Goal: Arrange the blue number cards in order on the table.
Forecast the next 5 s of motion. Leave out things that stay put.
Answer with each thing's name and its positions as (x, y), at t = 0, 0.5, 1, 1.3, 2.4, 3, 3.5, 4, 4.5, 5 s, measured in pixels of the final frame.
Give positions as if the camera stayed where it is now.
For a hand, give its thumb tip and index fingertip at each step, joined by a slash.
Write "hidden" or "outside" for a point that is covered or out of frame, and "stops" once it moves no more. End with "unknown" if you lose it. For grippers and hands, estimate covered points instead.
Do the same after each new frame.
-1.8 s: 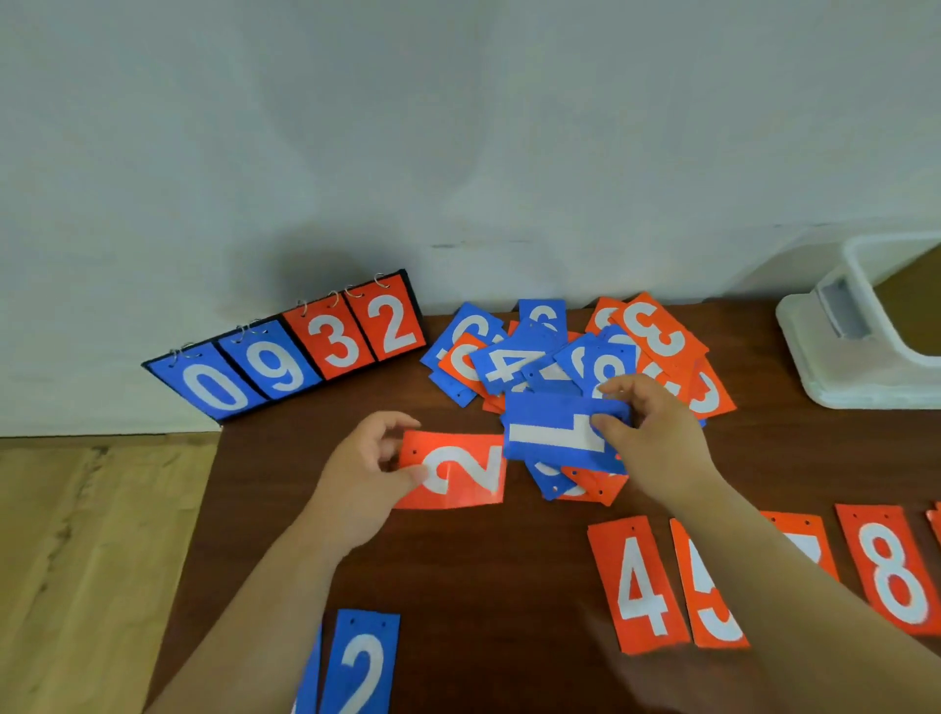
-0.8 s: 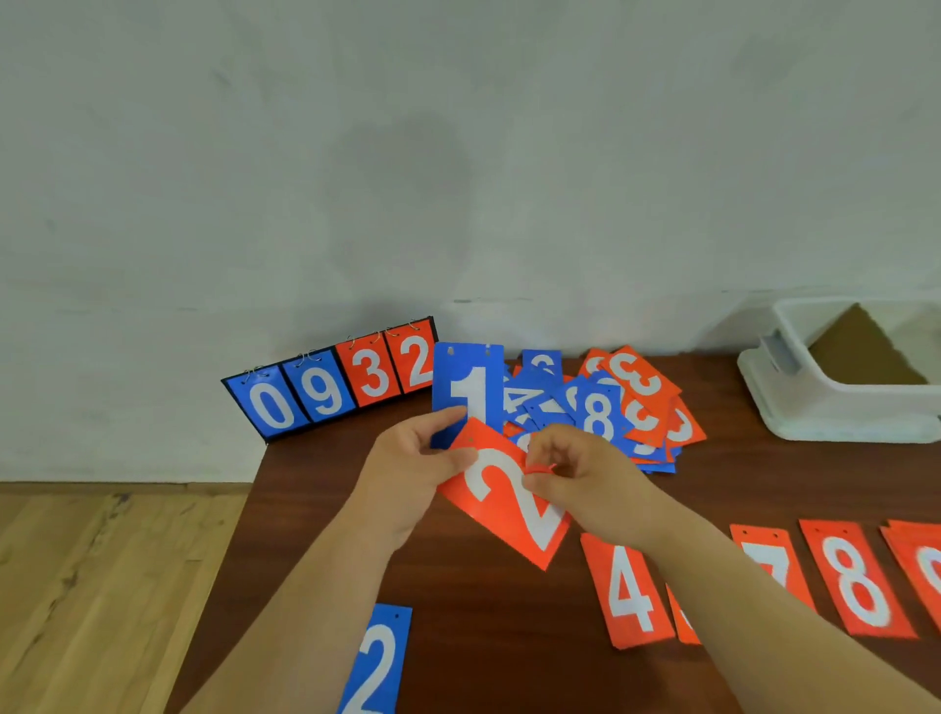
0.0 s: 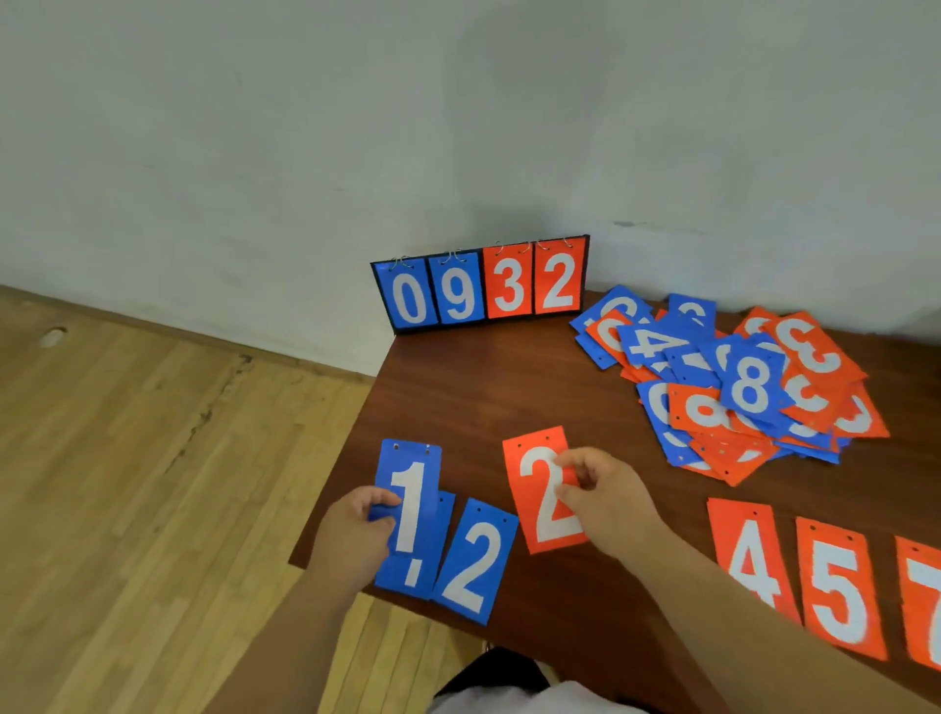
red number 2 card: (545, 490) (510, 503) (513, 457) stops
blue number 1 card: (407, 496) (423, 536) (425, 540) (426, 539) (415, 517) stops
red number 8 card: (709, 411) (709, 411) (709, 411) (709, 411) (709, 411) (706, 416) (693, 415) (688, 460) (620, 475) (607, 422)
red number 3 card: (810, 347) (810, 347) (810, 347) (810, 347) (810, 347) (806, 351) (885, 377) (778, 400) (615, 360) (508, 394)
left hand: (383, 520)/(397, 504) (405, 543)/(408, 522) (411, 540)/(411, 498) (418, 526)/(413, 492) (694, 432)/(674, 395) (700, 421)/(686, 378) (671, 393)/(671, 378) (680, 399)/(686, 382) (605, 399)/(610, 354) (490, 399)/(503, 379)
right hand: (558, 486)/(553, 461) (520, 496)/(516, 476) (520, 456)/(528, 439) (516, 460)/(538, 439) (864, 459)/(865, 440) (809, 376)/(834, 370) (916, 402)/(915, 387) (839, 380)/(838, 360) (678, 363)/(707, 346) (631, 419)/(630, 404)

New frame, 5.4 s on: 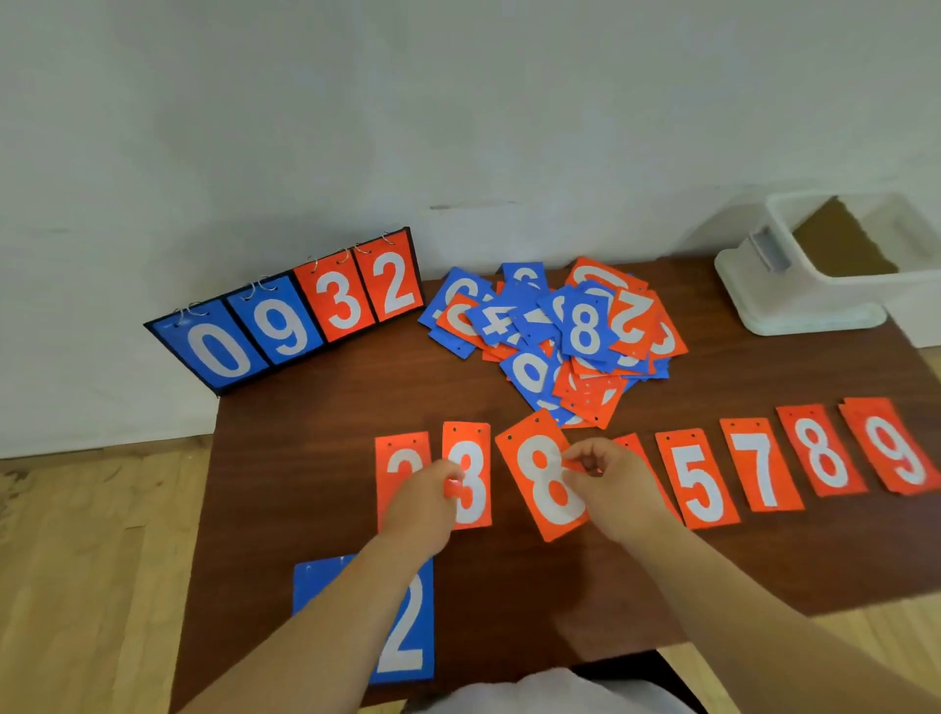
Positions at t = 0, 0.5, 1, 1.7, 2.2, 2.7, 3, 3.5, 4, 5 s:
red number 8 card: (544, 476) (556, 473) (672, 456) (848, 442) (857, 440) stops
blue number 8 card: (585, 325) (585, 325) (585, 325) (585, 325) (585, 325) (589, 323) (586, 326) (629, 330) (662, 426) (640, 476)
red number 6 card: (665, 334) (665, 334) (665, 334) (665, 334) (665, 334) (661, 333) (669, 325) (762, 342) (781, 416) (698, 450)
left hand: (444, 490)/(463, 473) (461, 491)/(461, 456) (587, 474)/(569, 451) (722, 454)/(693, 429) (652, 402)/(614, 378) (604, 344)/(569, 331) (599, 348)/(567, 331) (629, 351)/(636, 336) (671, 454)/(669, 433) (648, 497)/(645, 478)
right hand: (567, 471)/(562, 458) (574, 469)/(571, 454) (683, 456)/(674, 437) (837, 458)/(832, 440) (746, 395)/(741, 379) (665, 346)/(673, 334) (687, 345)/(687, 335) (787, 362)/(787, 348) (816, 441)/(815, 426) (728, 474)/(728, 459)

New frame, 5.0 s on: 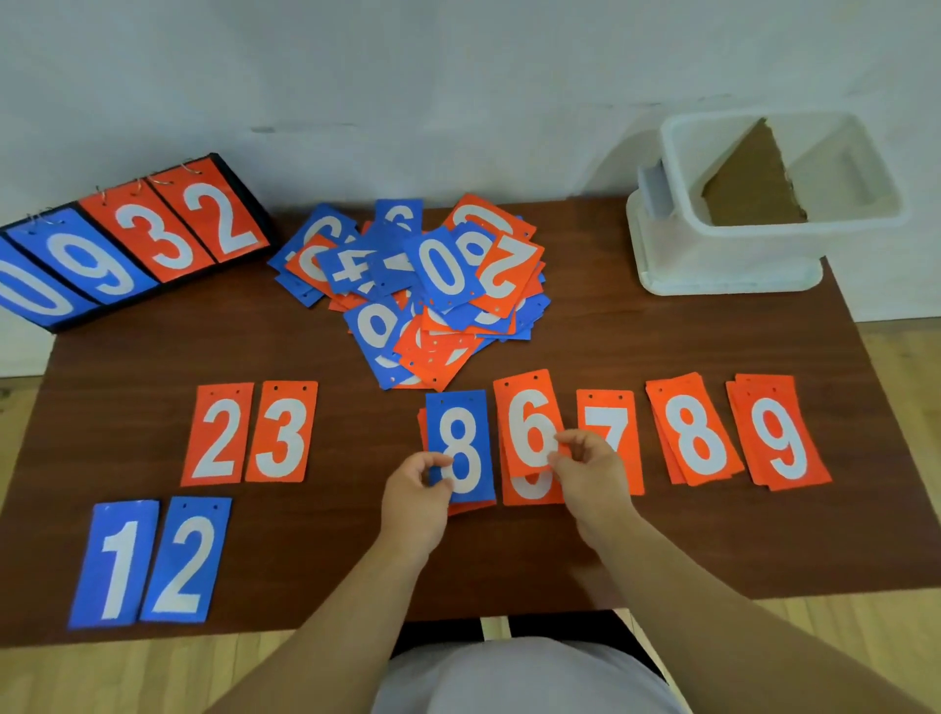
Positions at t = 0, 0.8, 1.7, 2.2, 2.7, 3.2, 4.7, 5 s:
blue number 8 card: (460, 446) (403, 434) (559, 466) (738, 554) (708, 547) stops
red number 6 card: (531, 423) (531, 432) (537, 438) stops
blue number 4 card: (353, 265) (353, 265) (353, 265) (353, 265) (353, 265) (353, 265) (330, 297) (336, 303)
blue number 0 card: (443, 268) (443, 268) (443, 268) (443, 268) (443, 268) (443, 268) (424, 294) (399, 345)
left hand: (453, 470)/(450, 450) (395, 463)/(391, 446) (538, 496)/(541, 472) (600, 467)/(595, 440) (508, 437)/(490, 407) (377, 378)/(351, 350) (328, 332)/(321, 303) (349, 362)/(326, 319)
right hand: (554, 451)/(556, 435) (550, 462)/(554, 450) (579, 438)/(581, 429) (744, 525)/(753, 523) (651, 438)/(659, 410) (518, 360)/(528, 337) (432, 311)/(427, 298) (383, 372)/(399, 357)

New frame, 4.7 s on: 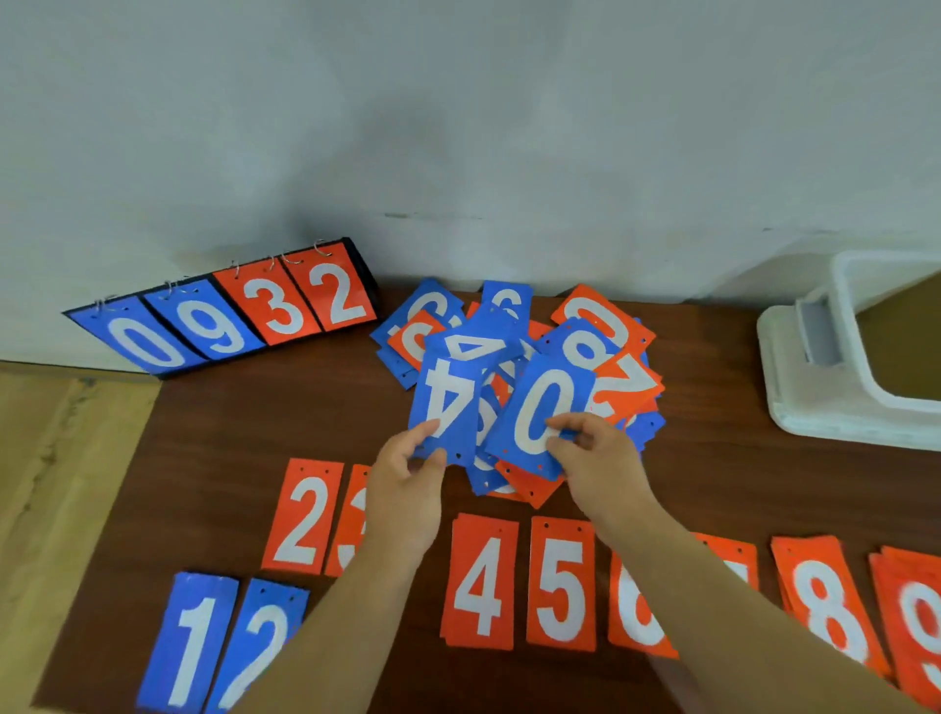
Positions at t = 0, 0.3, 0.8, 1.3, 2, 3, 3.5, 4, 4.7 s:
blue number 4 card: (445, 406) (462, 427) (540, 627) (616, 665) (375, 614) (302, 609) (447, 677) (470, 688) (470, 688)
blue number 0 card: (541, 412) (521, 484) outside outside (284, 647) (127, 618) stops
left hand: (440, 447)/(439, 417) (466, 496)/(450, 449) (460, 648)/(515, 623) (515, 690)/(532, 674) (246, 691)/(248, 663) (120, 642)/(126, 602) (269, 642)/(274, 592) (372, 687)/(362, 632) (463, 527)/(433, 463)
right hand: (551, 437)/(548, 422) (503, 515)/(522, 503) (552, 644)/(567, 598) outside (393, 639)/(371, 618) (291, 626)/(290, 606) (436, 706)/(453, 652) outside/(517, 648) (575, 521)/(614, 479)

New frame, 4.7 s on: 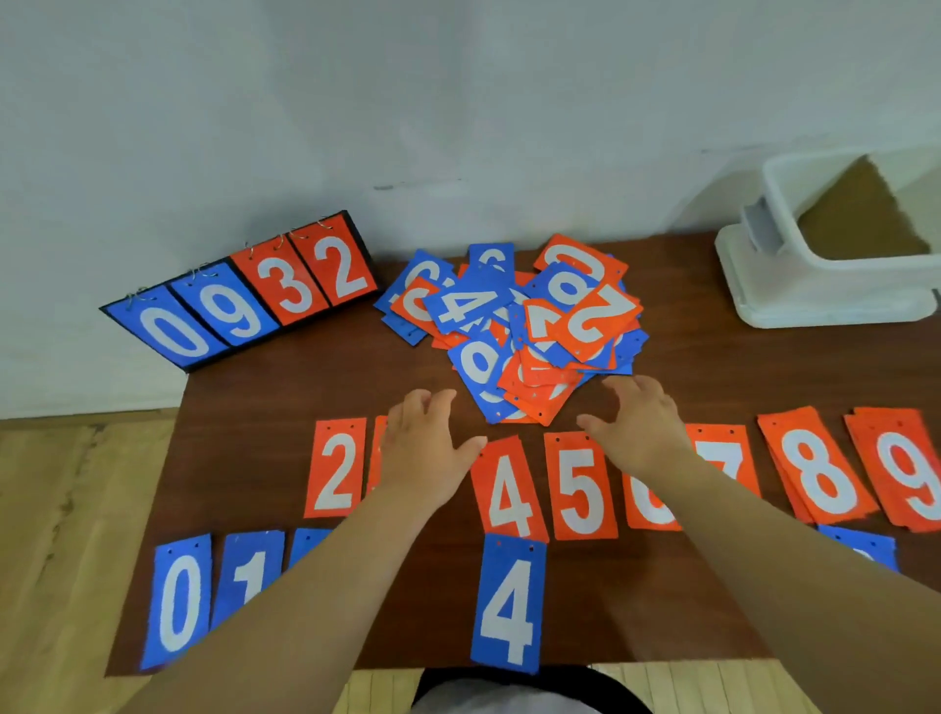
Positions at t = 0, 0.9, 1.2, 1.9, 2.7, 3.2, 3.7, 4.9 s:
red number 8 card: (532, 383) (525, 371) (488, 359) (458, 437) (217, 524) (192, 547) (319, 533) (853, 487)
red number 2 card: (597, 319) (617, 327) (657, 346) (627, 383) (367, 450) (322, 463) (310, 455) (310, 455)
left hand: (483, 433)/(449, 386) (527, 386)/(507, 348) (497, 385)/(481, 363) (447, 465)/(431, 427) (171, 525)/(166, 506) (142, 546)/(130, 521) (271, 507)/(271, 483) (868, 512)/(877, 486)
right hand: (581, 416)/(609, 380) (655, 319)/(658, 307) (701, 342)/(706, 329) (665, 407)/(675, 376) (383, 462)/(379, 440) (326, 497)/(337, 494) (332, 522)/(318, 516) (936, 504)/(931, 485)

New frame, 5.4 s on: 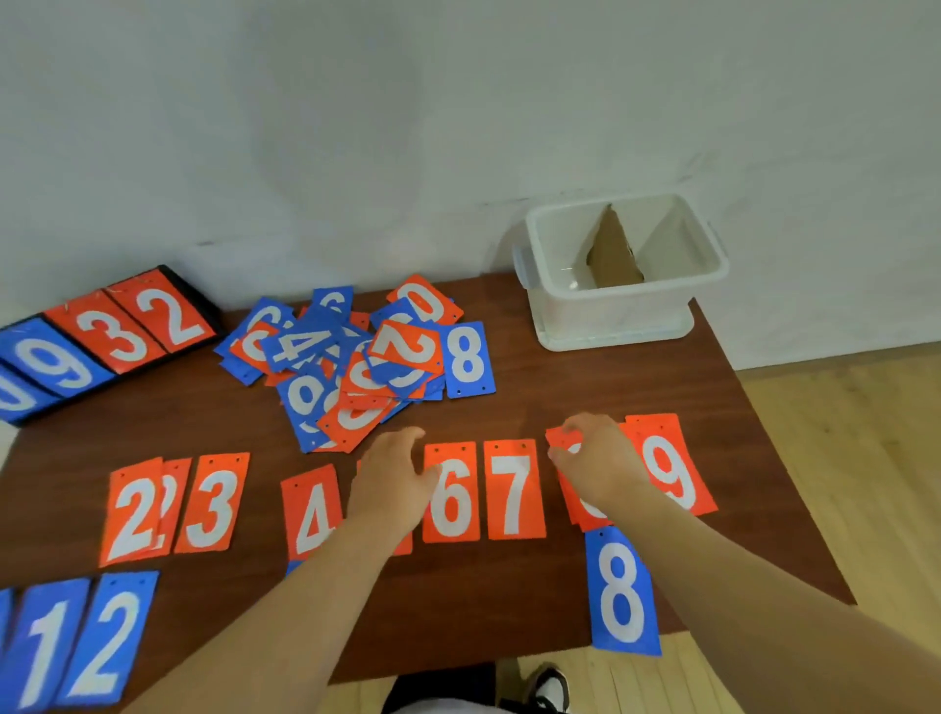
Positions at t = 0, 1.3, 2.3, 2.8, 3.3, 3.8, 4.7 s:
blue number 8 card: (466, 358) (484, 346) (498, 553) (469, 543) (631, 572) (622, 590) (567, 610)
red number 2 card: (407, 346) (411, 334) (439, 534) (394, 575) (452, 535) (480, 599) (279, 619)
left hand: (439, 462)/(422, 424) (393, 341)/(408, 310) (456, 558)/(435, 522) (372, 553)/(374, 530) (431, 536)/(436, 493) (466, 600)/(456, 567) (253, 630)/(240, 611)
right hand: (554, 446)/(563, 424) (501, 355)/(504, 342) (548, 502)/(553, 458) (494, 533)/(495, 509) (651, 558)/(646, 521) (630, 578)/(630, 547) (302, 589)/(290, 575)

